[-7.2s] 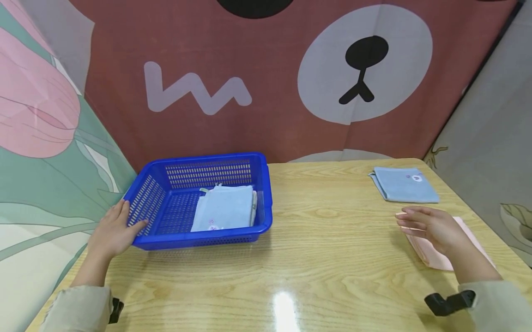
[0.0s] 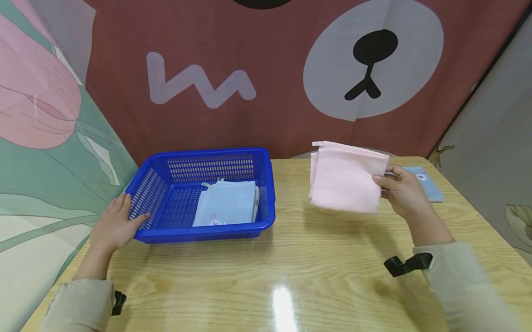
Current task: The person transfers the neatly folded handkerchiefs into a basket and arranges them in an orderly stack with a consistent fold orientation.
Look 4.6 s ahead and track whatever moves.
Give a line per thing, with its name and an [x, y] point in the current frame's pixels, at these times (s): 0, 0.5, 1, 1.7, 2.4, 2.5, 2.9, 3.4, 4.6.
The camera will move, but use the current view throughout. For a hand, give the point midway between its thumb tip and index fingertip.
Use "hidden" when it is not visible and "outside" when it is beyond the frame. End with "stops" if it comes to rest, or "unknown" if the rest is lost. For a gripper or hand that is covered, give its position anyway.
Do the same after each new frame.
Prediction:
folded pink handkerchief: [347, 178] [332, 175] [316, 173] [292, 171] [271, 172] [267, 172] [257, 173] [241, 177] [217, 197]
right hand: [377, 173] [361, 170] [344, 167] [321, 165] [299, 166] [295, 166] [285, 166] [268, 169] [240, 186]

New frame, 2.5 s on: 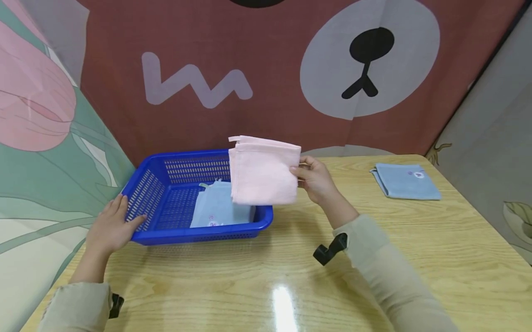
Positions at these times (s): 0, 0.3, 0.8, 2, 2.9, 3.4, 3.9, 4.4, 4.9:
folded pink handkerchief: [264, 172] [255, 173] [238, 177] [215, 197] [221, 202] stops
right hand: [292, 166] [282, 166] [266, 169] [237, 186] [243, 191] [251, 183] [262, 181] [286, 178] [311, 179]

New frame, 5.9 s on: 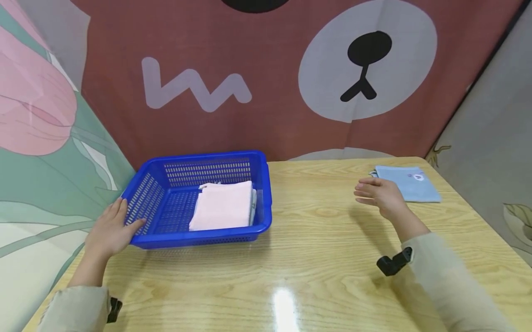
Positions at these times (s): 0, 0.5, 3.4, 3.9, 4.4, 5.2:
folded blue handkerchief with cartoon patch: [407, 184] [407, 184] [402, 184] [397, 181] [392, 177] [385, 172]
right hand: [362, 182] [385, 186] [436, 199] unknown

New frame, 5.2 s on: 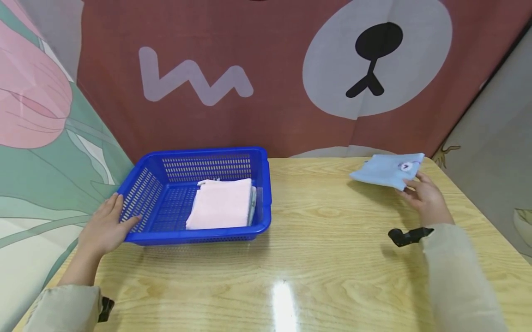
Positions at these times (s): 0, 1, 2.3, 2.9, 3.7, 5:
folded blue handkerchief with cartoon patch: [388, 171] [361, 162] [308, 162] [290, 168] [258, 173] [219, 181]
right hand: [409, 171] [382, 163] [332, 162] [315, 168] [284, 171] [241, 175]

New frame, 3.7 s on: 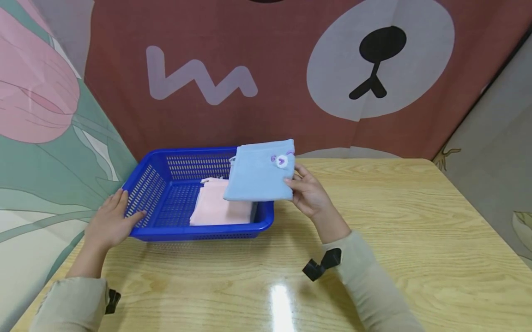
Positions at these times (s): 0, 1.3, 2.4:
folded blue handkerchief with cartoon patch: [261, 172] [222, 179] [221, 193]
right hand: [287, 170] [244, 174] [246, 191]

